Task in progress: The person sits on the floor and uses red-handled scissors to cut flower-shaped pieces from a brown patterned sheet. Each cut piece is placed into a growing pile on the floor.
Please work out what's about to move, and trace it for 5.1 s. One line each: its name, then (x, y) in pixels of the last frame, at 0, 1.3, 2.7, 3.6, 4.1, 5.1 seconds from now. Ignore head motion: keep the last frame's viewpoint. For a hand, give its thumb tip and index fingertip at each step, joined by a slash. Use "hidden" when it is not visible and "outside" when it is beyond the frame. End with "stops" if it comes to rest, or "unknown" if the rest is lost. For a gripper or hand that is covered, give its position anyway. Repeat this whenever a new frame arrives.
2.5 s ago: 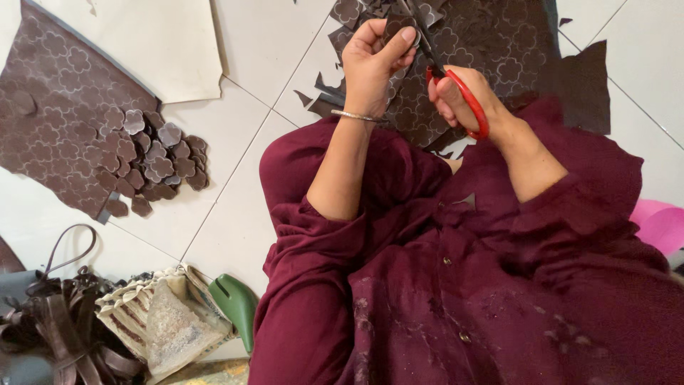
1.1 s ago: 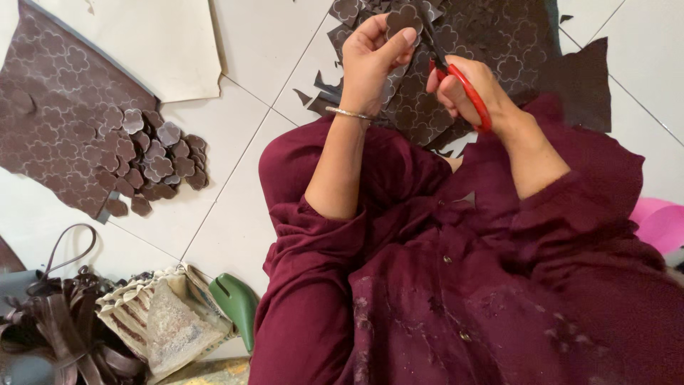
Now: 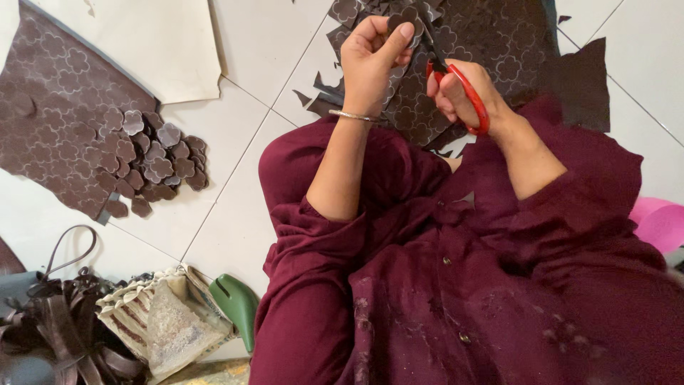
red-handled scissors: (439, 65) (454, 55) (446, 64) (481, 30) (486, 25) (437, 67)
brown leather flower piece: (405, 26) (395, 23) (397, 29) (444, 53) (435, 55) (408, 29)
left hand: (406, 27)/(401, 30) (397, 22)/(395, 25) (400, 30)/(399, 32) (431, 55)/(436, 51) (429, 70)/(428, 42) (410, 30)/(400, 26)
right hand: (454, 79)/(436, 96) (462, 62)/(449, 86) (462, 82)/(453, 100) (452, 66)/(457, 50) (450, 58)/(461, 39) (430, 83)/(422, 82)

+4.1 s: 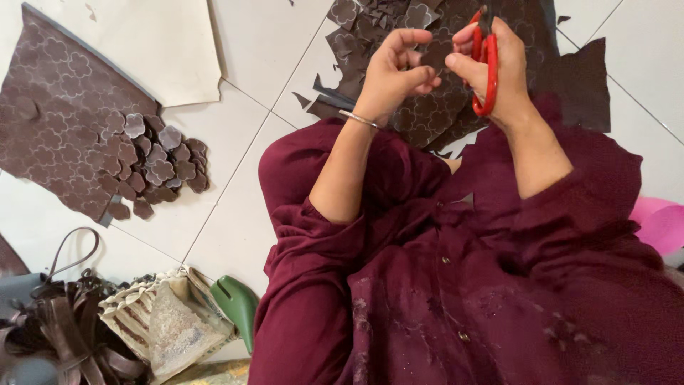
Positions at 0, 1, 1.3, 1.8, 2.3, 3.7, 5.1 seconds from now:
red-handled scissors: (485, 26) (436, 68) (436, 68) (436, 69) (437, 69) (491, 9) (441, 49)
brown leather flower piece: (435, 56) (408, 30) (411, 28) (410, 30) (410, 34) hidden hidden
brown patterned leather strip: hidden hidden hidden hidden hidden (400, 48) (365, 0)
left hand: (429, 71)/(428, 43) (409, 32)/(400, 27) (411, 34)/(400, 30) (417, 38)/(408, 19) (416, 38)/(410, 19) (345, 44)/(318, 10) (370, 17)/outside
right hand: (449, 59)/(461, 40) (430, 84)/(422, 84) (434, 87)/(420, 85) (444, 82)/(426, 93) (447, 83)/(430, 94) (514, 3)/(459, 40) (430, 61)/(426, 79)

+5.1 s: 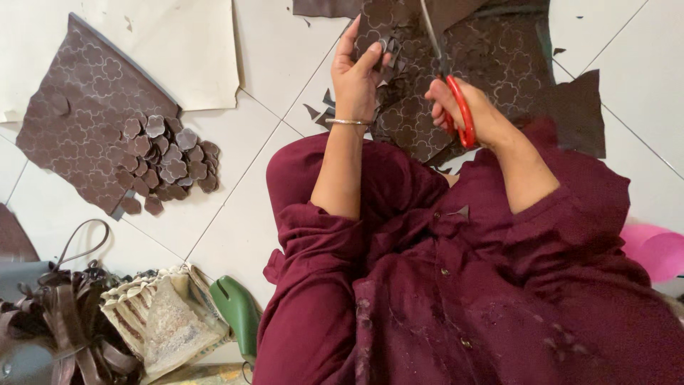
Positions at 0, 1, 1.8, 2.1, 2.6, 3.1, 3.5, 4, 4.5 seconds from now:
red-handled scissors: (446, 73) (436, 92) stops
brown patterned leather strip: (376, 26) (402, 38) (401, 39) (406, 35) hidden hidden hidden (436, 43) (436, 43)
brown leather flower piece: hidden hidden hidden hidden (393, 48) (396, 49) (405, 55) stops
left hand: (380, 40)/(365, 9) (412, 59)/(407, 22) (408, 57)/(403, 24) (406, 58)/(402, 25) (398, 57)/(391, 34) (400, 60)/(397, 37) (408, 66)/(409, 42) (418, 60)/(412, 43) (418, 64)/(410, 42)
right hand: (435, 83)/(431, 101) (449, 100)/(429, 118) (444, 93)/(439, 122) (447, 93)/(442, 122) (451, 96)/(448, 129) (469, 95)/(427, 127) (467, 89)/(441, 125) (434, 99)/(425, 106) (452, 99)/(428, 115)

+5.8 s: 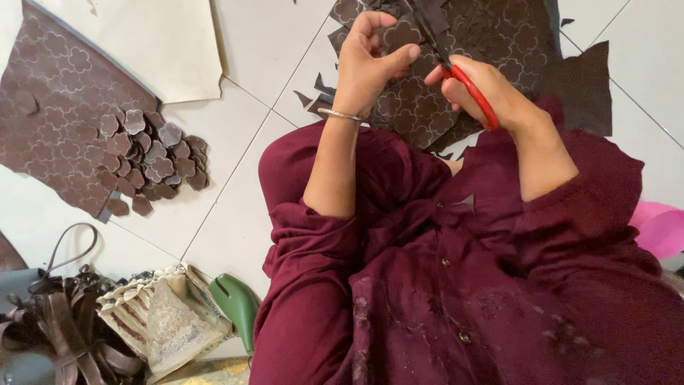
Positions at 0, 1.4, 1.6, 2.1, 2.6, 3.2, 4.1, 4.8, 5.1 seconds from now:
brown leather flower piece: (402, 35) (409, 28) (408, 29) (411, 30) (404, 28) (402, 31) (402, 31) (394, 27) (386, 15)
left hand: (413, 48)/(396, 28) (416, 36)/(405, 38) (414, 38)/(404, 39) (417, 36)/(412, 34) (409, 36)/(402, 32) (413, 38)/(407, 34) (414, 37)/(407, 38) (403, 39)/(401, 34) (390, 27)/(389, 26)
right hand: (443, 84)/(433, 81) (469, 79)/(420, 99) (471, 80)/(425, 100) (463, 82)/(432, 95) (466, 80)/(444, 100) (461, 88)/(427, 92) (459, 83)/(438, 99) (470, 87)/(454, 102) (463, 88)/(455, 105)

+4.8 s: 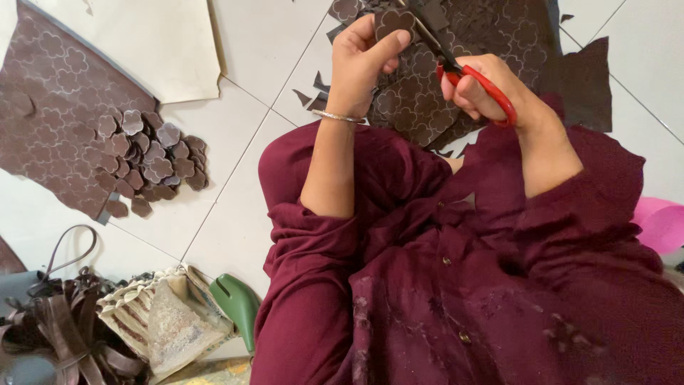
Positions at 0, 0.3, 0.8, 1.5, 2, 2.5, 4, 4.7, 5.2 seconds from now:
brown leather flower piece: (393, 25) (385, 13) (394, 20) (400, 25) (401, 28) (403, 28) (402, 26) stops
left hand: (403, 36)/(400, 31) (389, 24)/(388, 23) (403, 29)/(400, 33) (412, 30)/(409, 36) (413, 34)/(407, 40) (416, 32)/(408, 41) (409, 35)/(405, 36) (408, 28)/(403, 37) (407, 26)/(405, 30)
right hand: (470, 84)/(454, 99) (463, 86)/(455, 102) (459, 87)/(430, 93) (466, 83)/(442, 97) stops

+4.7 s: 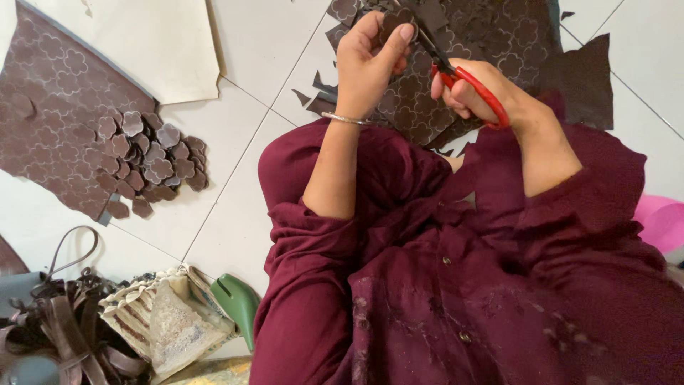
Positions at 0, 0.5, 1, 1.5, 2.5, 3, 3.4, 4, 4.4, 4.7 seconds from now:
red-handled scissors: (445, 67) (439, 67) (444, 62) (468, 30) (453, 42) (434, 63) (436, 62) (438, 63) (438, 64) (442, 54)
brown leather flower piece: (397, 24) (397, 23) (395, 24) (441, 45) (404, 26) (401, 22) (403, 24) (402, 27) stops
left hand: (407, 27)/(402, 36) (406, 25)/(404, 29) (402, 24)/(402, 28) (429, 56)/(437, 44) (410, 37)/(403, 29) (410, 29)/(400, 17) (411, 33)/(403, 19) (411, 32)/(404, 19) (411, 33)/(403, 18) (410, 35)/(405, 13)
right hand: (464, 88)/(440, 96) (457, 81)/(439, 98) (457, 77)/(445, 97) (444, 61)/(446, 59) (446, 53)/(434, 61) (429, 76)/(422, 84) (438, 74)/(427, 91) (436, 71)/(438, 97) (440, 75)/(439, 98) (431, 64)/(437, 90)

